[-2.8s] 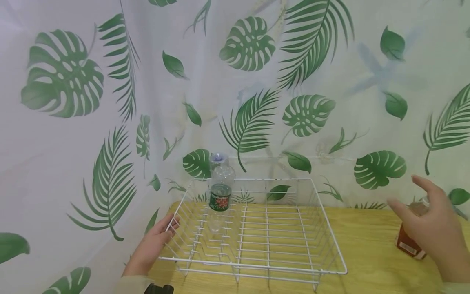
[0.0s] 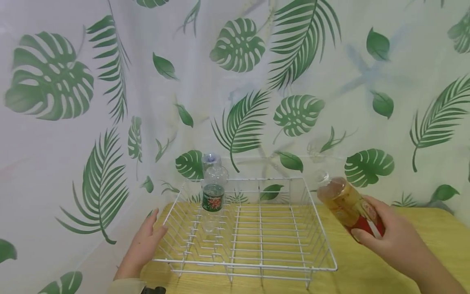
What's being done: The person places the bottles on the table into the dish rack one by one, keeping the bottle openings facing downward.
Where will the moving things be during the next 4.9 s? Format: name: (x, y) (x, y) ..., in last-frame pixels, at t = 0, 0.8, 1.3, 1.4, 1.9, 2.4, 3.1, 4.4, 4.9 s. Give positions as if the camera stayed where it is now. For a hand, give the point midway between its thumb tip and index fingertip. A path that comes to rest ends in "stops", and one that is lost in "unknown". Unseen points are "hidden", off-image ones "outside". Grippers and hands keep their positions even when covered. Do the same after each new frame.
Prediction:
plastic bottle with red and gold label: (350, 208) (287, 251) (280, 255) (280, 256) (285, 258) (284, 238) (291, 235) (304, 246) (315, 240)
left hand: (176, 209) (269, 231) (284, 248) (285, 248) (286, 250) (280, 232) (285, 229) (298, 242) (244, 214)
right hand: (350, 206) (300, 244) (293, 245) (292, 246) (292, 250) (314, 220) (313, 212) (306, 224) (318, 216)

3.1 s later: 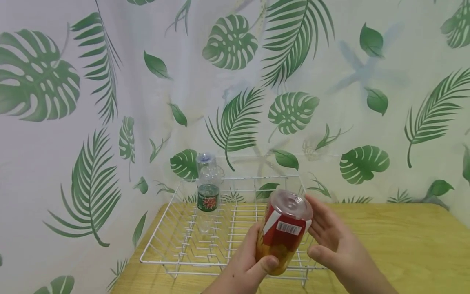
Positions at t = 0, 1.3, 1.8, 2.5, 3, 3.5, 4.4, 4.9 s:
plastic bottle with red and gold label: (283, 234) (296, 247) (306, 240) (313, 234) (313, 233) (305, 229) (218, 210) (204, 219)
left hand: (279, 228) (293, 241) (239, 214) (175, 207) (172, 215) stops
right hand: (307, 210) (300, 222) (312, 214) (319, 207) (320, 204) (317, 197) (231, 186) (212, 198)

